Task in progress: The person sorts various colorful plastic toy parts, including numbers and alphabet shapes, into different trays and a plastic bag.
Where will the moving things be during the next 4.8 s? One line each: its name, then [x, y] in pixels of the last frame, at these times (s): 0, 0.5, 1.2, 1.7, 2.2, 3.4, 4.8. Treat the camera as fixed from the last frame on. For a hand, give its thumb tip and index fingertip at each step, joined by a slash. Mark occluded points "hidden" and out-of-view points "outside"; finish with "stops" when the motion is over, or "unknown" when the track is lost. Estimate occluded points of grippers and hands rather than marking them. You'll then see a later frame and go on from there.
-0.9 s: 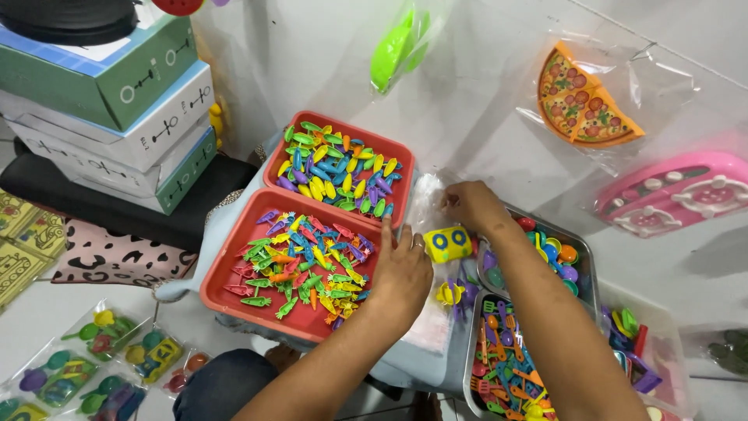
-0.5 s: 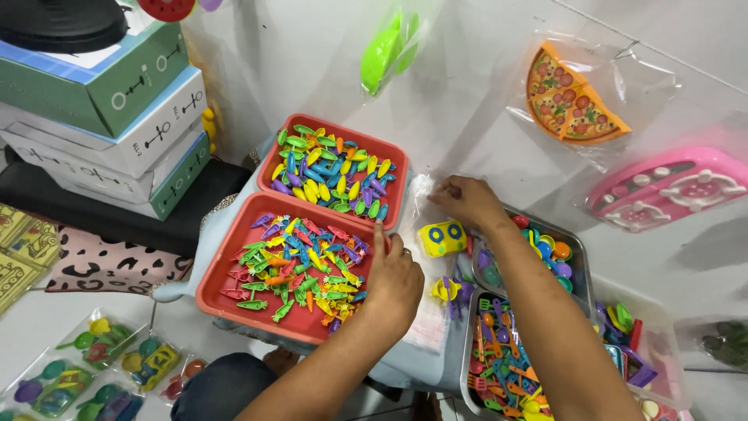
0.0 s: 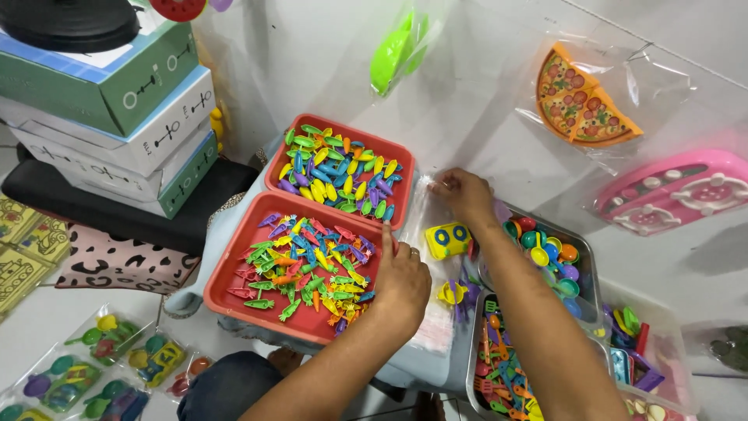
yellow toy stove with blue burners: [446, 240] [443, 247] [441, 261] stops
clear plastic bag: [430, 240] [457, 234] [508, 254] [521, 264] [541, 267] [337, 204] [337, 218]
bunch of small yellow and purple toy pieces: [457, 296] [457, 296] [457, 296] [457, 296] [457, 296] [457, 296] [417, 282]
left hand: [409, 290]/[412, 278] [414, 283]/[418, 270] [420, 252]/[424, 251] [412, 279]/[426, 264] [458, 279]/[439, 220] [350, 156]/[360, 151] [345, 148]/[354, 151]
right hand: [432, 187]/[436, 183] [445, 268]/[431, 228] [480, 224]/[481, 197] [490, 241]/[507, 210] [519, 231]/[521, 194] [463, 261]/[473, 262] [450, 250]/[456, 252]

